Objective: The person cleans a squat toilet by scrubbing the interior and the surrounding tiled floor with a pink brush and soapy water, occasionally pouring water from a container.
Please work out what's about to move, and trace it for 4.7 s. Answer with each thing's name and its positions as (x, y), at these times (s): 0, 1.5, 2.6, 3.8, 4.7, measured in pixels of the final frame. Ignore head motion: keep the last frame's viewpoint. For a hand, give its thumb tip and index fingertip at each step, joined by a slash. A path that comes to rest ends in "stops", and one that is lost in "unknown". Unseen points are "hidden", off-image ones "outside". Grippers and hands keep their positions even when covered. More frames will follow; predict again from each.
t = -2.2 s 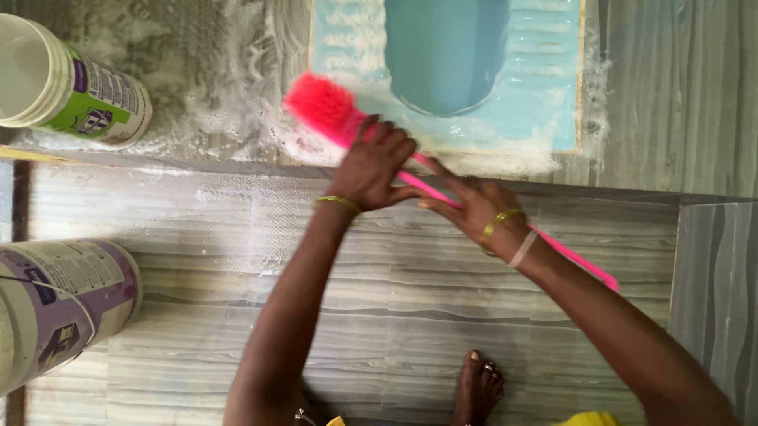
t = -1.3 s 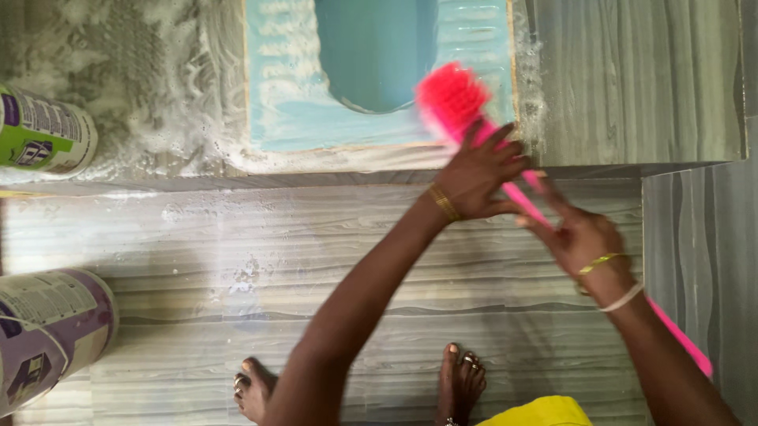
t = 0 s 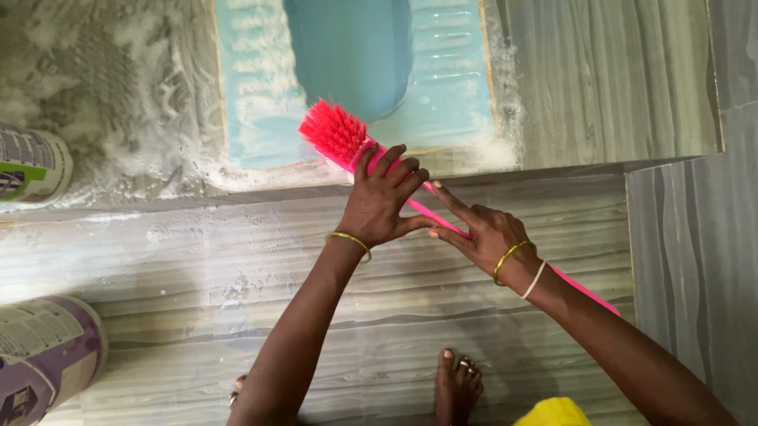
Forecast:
pink toilet brush: (436, 211) (354, 213) (308, 168) (310, 159) (299, 125)
left hand: (441, 228)/(433, 176) (355, 223)/(346, 173) (304, 170)/(301, 144) (314, 206)/(314, 182) (303, 192)/(306, 165)
right hand: (441, 239)/(445, 182) (344, 230)/(340, 172) (290, 140)/(302, 128) (285, 82)/(320, 46) (272, 47)/(308, 11)

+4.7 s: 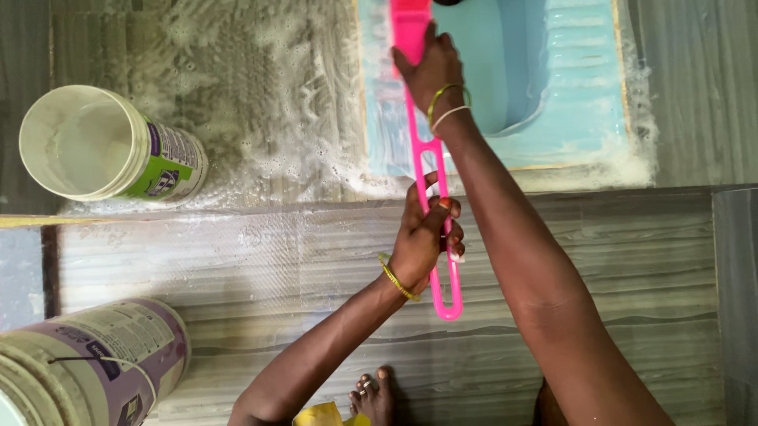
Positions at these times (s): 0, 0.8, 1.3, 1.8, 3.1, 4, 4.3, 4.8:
pink toilet brush: (425, 133) (440, 195) (452, 216) (474, 208) (493, 265) (468, 252) (461, 229) (454, 169)
left hand: (446, 203)/(440, 175) (508, 295)/(500, 269) (513, 317)/(498, 283) (517, 320)/(509, 289) (551, 391)/(547, 379) (541, 369)/(540, 355) (536, 334)/(538, 314) (500, 288)/(502, 267)
right hand: (394, 50)/(435, 18) (393, 130)/(417, 83) (400, 160)/(420, 111) (420, 129)/(440, 91) (443, 196)/(452, 159) (414, 195)/(439, 141) (406, 158)/(428, 104) (406, 99)/(431, 53)

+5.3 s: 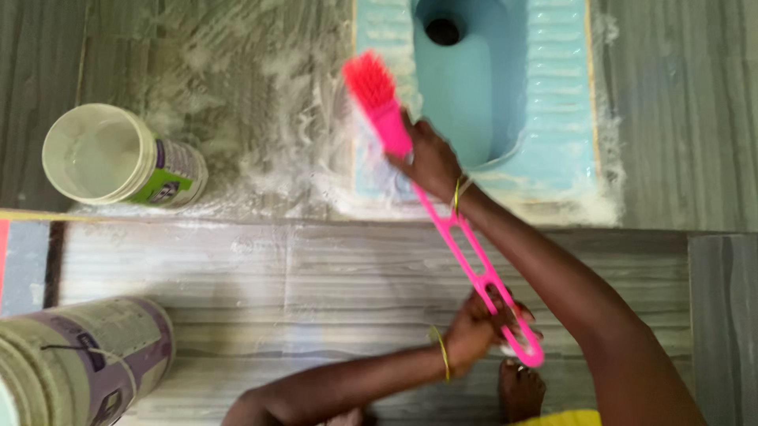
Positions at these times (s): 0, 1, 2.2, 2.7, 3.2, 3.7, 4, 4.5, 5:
pink toilet brush: (441, 208) (611, 231) (583, 167) (577, 141) (532, 126) (521, 121) (565, 101) (530, 82) (520, 31)
left hand: (508, 307)/(506, 292) (646, 321)/(653, 313) (601, 216)/(603, 200) (594, 198)/(592, 182) (564, 182)/(563, 164) (559, 162)/(565, 150) (586, 150)/(588, 140) (566, 126)/(563, 117) (549, 76)/(542, 74)
right hand: (395, 145)/(414, 98) (561, 174)/(584, 127) (549, 96)/(568, 77) (565, 66)/(580, 52) (502, 62)/(520, 49) (490, 57)/(527, 20) (537, 31)/(576, 6) (512, 12)/outside unknown

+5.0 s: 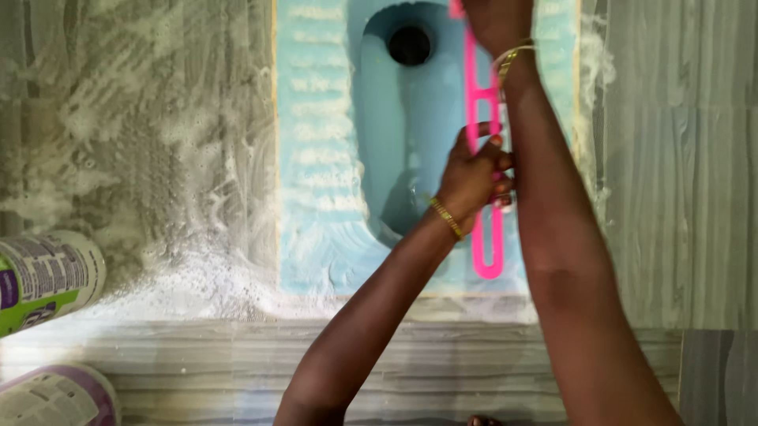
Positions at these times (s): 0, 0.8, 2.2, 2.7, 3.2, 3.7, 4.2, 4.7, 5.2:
pink toilet brush: (482, 83) (468, 78) (371, 129) (371, 179) (370, 207) (339, 246) (357, 285) (367, 278) (362, 242)
left hand: (509, 141)/(504, 132) (468, 137)/(466, 127) (387, 190)/(392, 177) (388, 243)/(398, 233) (405, 269)/(418, 275) (395, 293)/(409, 299) (430, 326)/(440, 326) (447, 329)/(455, 326) (430, 318)/(433, 311)

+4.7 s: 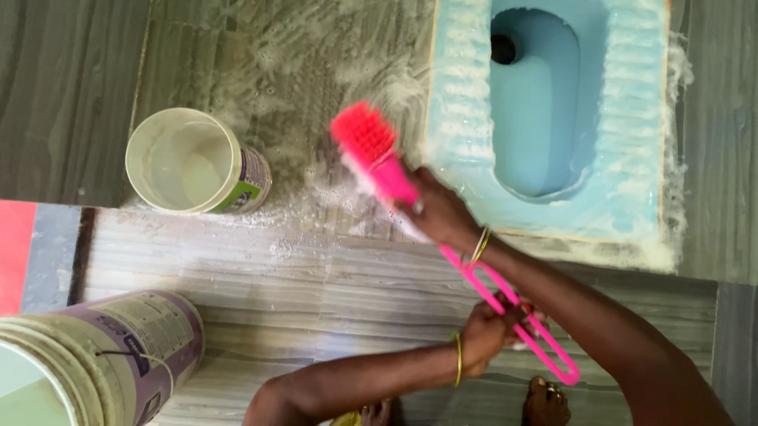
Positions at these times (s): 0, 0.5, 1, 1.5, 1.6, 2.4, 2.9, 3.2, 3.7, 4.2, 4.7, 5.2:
pink toilet brush: (455, 251) (452, 218) (428, 226) (419, 240) (399, 245) (352, 235) (331, 226) (329, 226) (334, 224) (349, 237) (348, 269) (347, 268)
small white bucket with green and purple label: (197, 164) (197, 164) (197, 164) (197, 164) (197, 164) (211, 143) (397, 195) (447, 211) (437, 228) stops
left hand: (522, 302)/(528, 301) (505, 293)/(508, 287) (458, 281)/(465, 274) (447, 282)/(448, 275) (414, 260)/(416, 251) (357, 248)/(361, 227) (335, 238)/(340, 219) (335, 238)/(340, 219) (339, 234)/(344, 211) (358, 235)/(353, 207) (381, 288)/(374, 273) (376, 296)/(380, 287)
right hand: (394, 202)/(401, 151) (392, 172)/(407, 121) (372, 165)/(391, 116) (375, 175)/(402, 126) (365, 182)/(392, 135) (255, 164)/(251, 154) (442, 199)/(447, 191) (470, 224)/(472, 216) (444, 163)/(453, 175) (315, 168)/(323, 118) (305, 213)/(310, 166) (294, 206)/(300, 165)

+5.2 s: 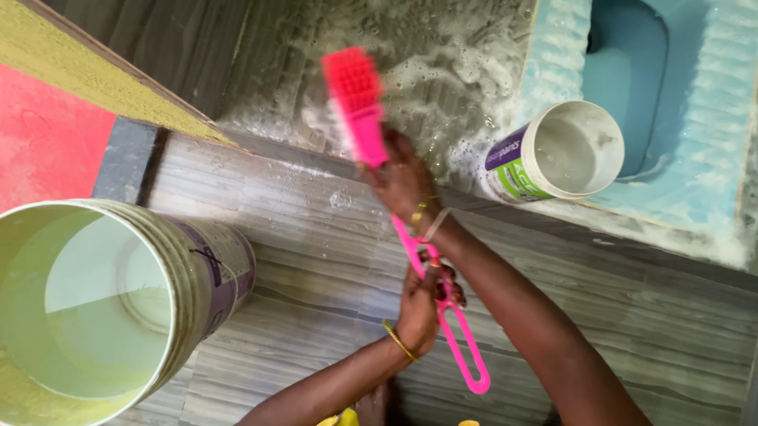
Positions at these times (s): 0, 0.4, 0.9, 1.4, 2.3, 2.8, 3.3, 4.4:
pink toilet brush: (405, 225) (370, 204) (369, 185) (382, 160) (424, 230) (434, 243) (449, 242) (289, 196)
left hand: (432, 254)/(435, 248) (415, 245)/(421, 241) (429, 246)/(429, 245) (440, 240)/(441, 238) (459, 320)/(461, 319) (465, 326)/(470, 329) (474, 329)/(481, 335) (308, 243)/(303, 226)
right hand: (361, 159)/(374, 121) (331, 154)/(342, 111) (322, 131)/(334, 90) (325, 110)/(331, 72) (367, 170)/(378, 131) (375, 179)/(384, 141) (400, 177)/(410, 142) (253, 126)/(274, 90)

